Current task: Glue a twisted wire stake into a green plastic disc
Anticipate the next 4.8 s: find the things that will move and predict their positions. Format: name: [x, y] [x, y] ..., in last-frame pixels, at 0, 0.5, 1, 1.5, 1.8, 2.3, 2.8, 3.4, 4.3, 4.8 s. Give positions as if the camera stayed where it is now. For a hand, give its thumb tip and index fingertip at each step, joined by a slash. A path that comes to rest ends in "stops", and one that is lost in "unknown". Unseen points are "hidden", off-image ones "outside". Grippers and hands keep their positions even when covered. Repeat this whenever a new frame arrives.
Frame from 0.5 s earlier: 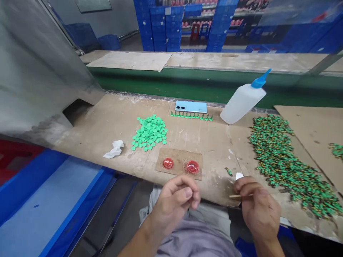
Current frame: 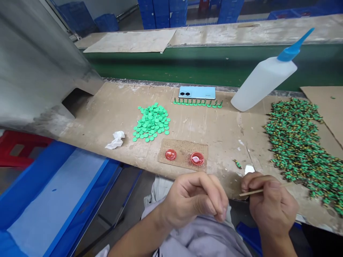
thin wooden glue applicator with metal tip: [263, 191] [263, 187] [275, 207] [266, 215] [268, 211] [273, 220] [269, 220] [280, 211] [280, 211] [276, 225]
left hand: [219, 207]/[205, 214] [215, 188]/[207, 194] [217, 170]/[217, 173] [227, 182]/[224, 185] [231, 189]/[232, 194] [235, 188]/[222, 182] [237, 188]/[226, 184] [240, 192]/[238, 193] [247, 187]/[242, 187] [243, 189]/[226, 180]
right hand: [268, 181]/[251, 190] [264, 181]/[250, 191] [242, 193]/[239, 187] [234, 191]/[237, 192] [235, 192]/[237, 195] [240, 191]/[243, 188] [238, 194]/[237, 193] [247, 190]/[248, 195] [252, 187]/[265, 193] [244, 194]/[257, 199]

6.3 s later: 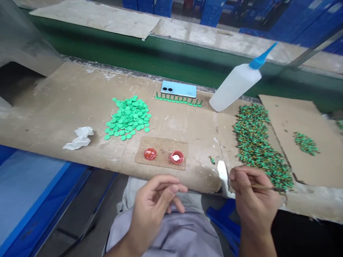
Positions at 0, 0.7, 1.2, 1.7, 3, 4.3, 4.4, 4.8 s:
thin wooden glue applicator with metal tip: [260, 188] [266, 185] [244, 209] [236, 223] [237, 247] [234, 254] stops
left hand: [179, 182]/[178, 183] [110, 141]/[113, 143] [113, 126]/[118, 127] [117, 126]/[114, 123] [174, 187]/[172, 179] [206, 224]/[208, 242] [203, 226]/[207, 242] [204, 232]/[207, 243]
right hand: [237, 172]/[235, 172] [246, 167]/[247, 172] [215, 186]/[230, 191] [218, 193]/[229, 202] [217, 226]/[216, 216] [212, 235]/[204, 212] [212, 236]/[206, 215] [213, 237]/[206, 219]

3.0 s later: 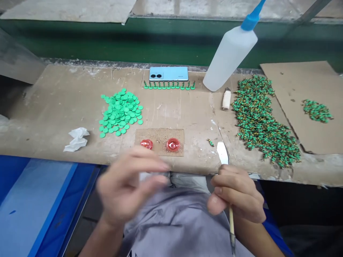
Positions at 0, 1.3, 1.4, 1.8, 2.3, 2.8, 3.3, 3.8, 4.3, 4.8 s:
thin wooden glue applicator with metal tip: [232, 223] [231, 229] [229, 228] [229, 231] [230, 231] [233, 230] [234, 229] [234, 224] [236, 220] [238, 218]
left hand: [162, 174]/[159, 167] [200, 205]/[201, 221] [198, 207]/[201, 221] [199, 212]/[201, 222] [202, 214]/[204, 218] [214, 224]/[217, 224] [208, 221]/[206, 224] [210, 216]/[207, 217] [217, 219]/[210, 217] [228, 234]/[222, 213]
right hand: [212, 206]/[212, 196] [209, 214]/[202, 194] [208, 215]/[203, 196] [208, 216]/[203, 200] [212, 208]/[205, 203] [214, 226]/[205, 201] [218, 237]/[205, 206] [222, 241]/[207, 204] [223, 241]/[204, 199] [222, 227]/[209, 201]

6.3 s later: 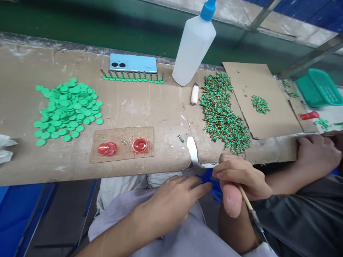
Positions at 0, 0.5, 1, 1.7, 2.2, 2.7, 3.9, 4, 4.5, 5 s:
thin wooden glue applicator with metal tip: [249, 207] [230, 209] [217, 206] [209, 202] [207, 200] [209, 203] [207, 208] [204, 204] [207, 206] [214, 207]
right hand: [222, 204]/[215, 182] [211, 207]/[209, 187] [196, 204]/[199, 185] [190, 199]/[193, 181] [187, 195]/[191, 179] [190, 193]/[192, 182] [189, 191]/[197, 185] [186, 188]/[197, 185] [188, 188]/[197, 184] [192, 192]/[201, 183]

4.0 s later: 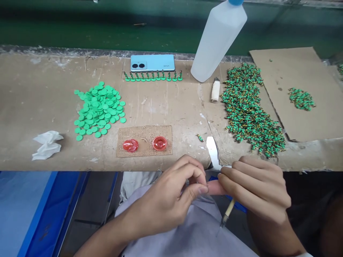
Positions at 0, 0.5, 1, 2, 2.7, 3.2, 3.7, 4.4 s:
thin wooden glue applicator with metal tip: [229, 208] [233, 211] [241, 213] [234, 213] [233, 213] [233, 216] [247, 219] [275, 217]
left hand: [204, 186]/[204, 195] [205, 185]/[210, 189] [223, 198]/[221, 196] [205, 194]/[208, 198] [200, 188]/[206, 197] [202, 189]/[205, 198] [200, 193]/[205, 199] [214, 188]/[223, 190]
right hand: [208, 189]/[220, 188] [210, 190]/[221, 186] [215, 194]/[225, 186] [213, 182]/[221, 189] [209, 182]/[219, 192] [208, 185]/[217, 195] [214, 191]/[221, 188] [243, 195]/[238, 184]

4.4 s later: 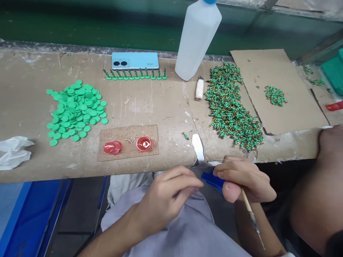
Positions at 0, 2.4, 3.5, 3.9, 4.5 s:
thin wooden glue applicator with metal tip: [249, 208] [200, 194] [181, 218] [181, 224] [183, 223]
right hand: [221, 190]/[218, 179] [176, 203]/[177, 174] [159, 195]/[159, 186] [156, 200]/[163, 189] [160, 195]/[165, 192]

